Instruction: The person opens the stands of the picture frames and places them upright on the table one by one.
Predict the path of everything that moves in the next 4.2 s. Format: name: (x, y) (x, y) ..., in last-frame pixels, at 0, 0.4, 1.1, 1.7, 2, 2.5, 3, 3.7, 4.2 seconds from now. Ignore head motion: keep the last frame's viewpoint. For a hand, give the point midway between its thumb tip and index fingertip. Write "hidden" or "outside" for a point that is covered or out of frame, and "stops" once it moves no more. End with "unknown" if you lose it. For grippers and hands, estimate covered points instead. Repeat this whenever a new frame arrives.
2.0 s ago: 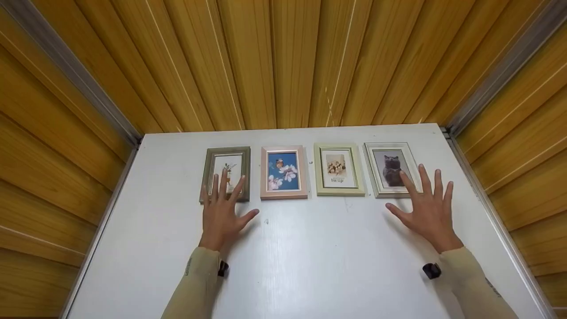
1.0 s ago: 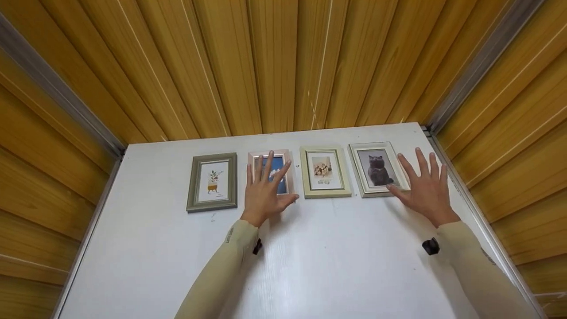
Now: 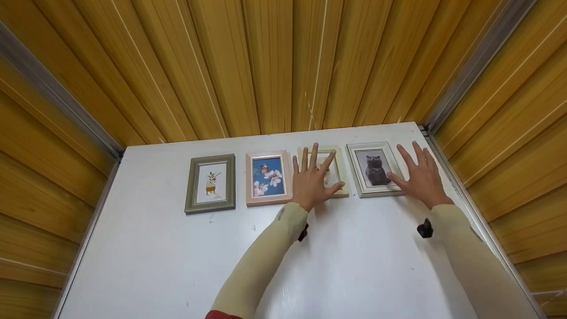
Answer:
left hand: (344, 170) (361, 171) (368, 172) (373, 175) (373, 178) (371, 181) (371, 198) stops
right hand: (398, 163) (397, 160) (397, 162) (397, 165) (395, 168) (401, 169) (403, 177) stops

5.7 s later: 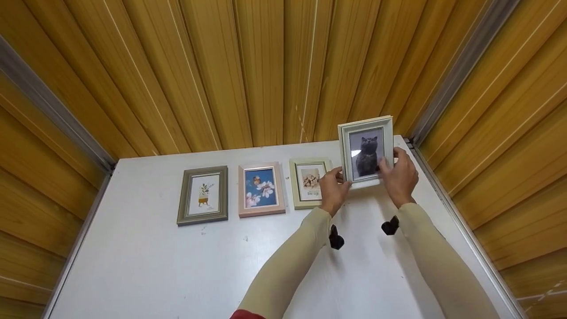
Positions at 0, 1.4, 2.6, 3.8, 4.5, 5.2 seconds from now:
white picture frame with gray cat photo: (367, 152) (368, 156) (363, 155) (353, 155) (355, 154) (359, 158)
right hand: (394, 156) (385, 159) (383, 138) (348, 132) (351, 131) (354, 133)

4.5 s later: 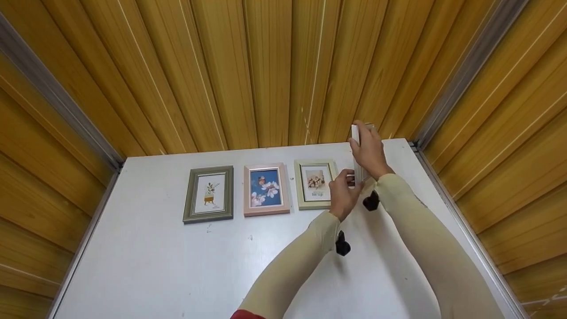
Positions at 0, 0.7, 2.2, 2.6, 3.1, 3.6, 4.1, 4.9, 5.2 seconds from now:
left hand: (365, 180) (364, 180) (354, 177) (352, 177) (351, 178) (351, 178) (352, 177) (377, 175) (374, 176)
right hand: (356, 133) (359, 135) (371, 131) (373, 133) (373, 134) (373, 135) (375, 133) (373, 132) (368, 134)

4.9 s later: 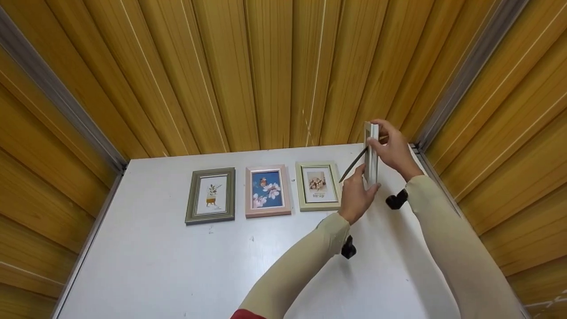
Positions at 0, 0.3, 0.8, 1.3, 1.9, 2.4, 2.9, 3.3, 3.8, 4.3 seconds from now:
left hand: (378, 176) (375, 177) (371, 180) (370, 181) (365, 179) (364, 179) (362, 179) (359, 182) (359, 172) (366, 168)
right hand: (374, 134) (369, 136) (365, 139) (365, 139) (375, 134) (395, 142) (394, 152) (392, 157) (398, 155) (402, 156)

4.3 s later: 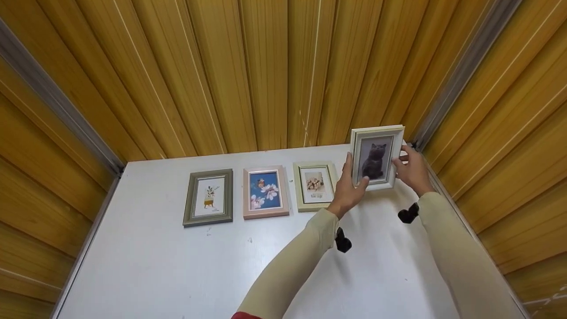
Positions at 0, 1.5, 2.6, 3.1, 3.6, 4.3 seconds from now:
left hand: (363, 168) (367, 178) (366, 180) (366, 179) (362, 177) (349, 174)
right hand: (399, 156) (403, 166) (402, 165) (401, 165) (406, 152) (393, 135)

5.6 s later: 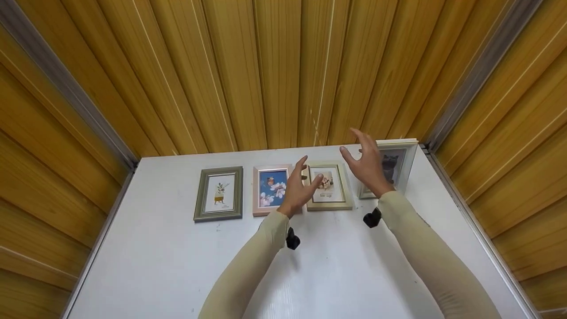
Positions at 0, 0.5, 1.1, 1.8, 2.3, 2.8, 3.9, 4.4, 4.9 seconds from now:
left hand: (320, 168) (313, 170) (317, 172) (320, 179) (319, 183) (321, 190) (317, 195) (315, 196) (312, 191)
right hand: (350, 141) (343, 148) (335, 160) (338, 173) (338, 182) (339, 184) (344, 193) (345, 191) (345, 181)

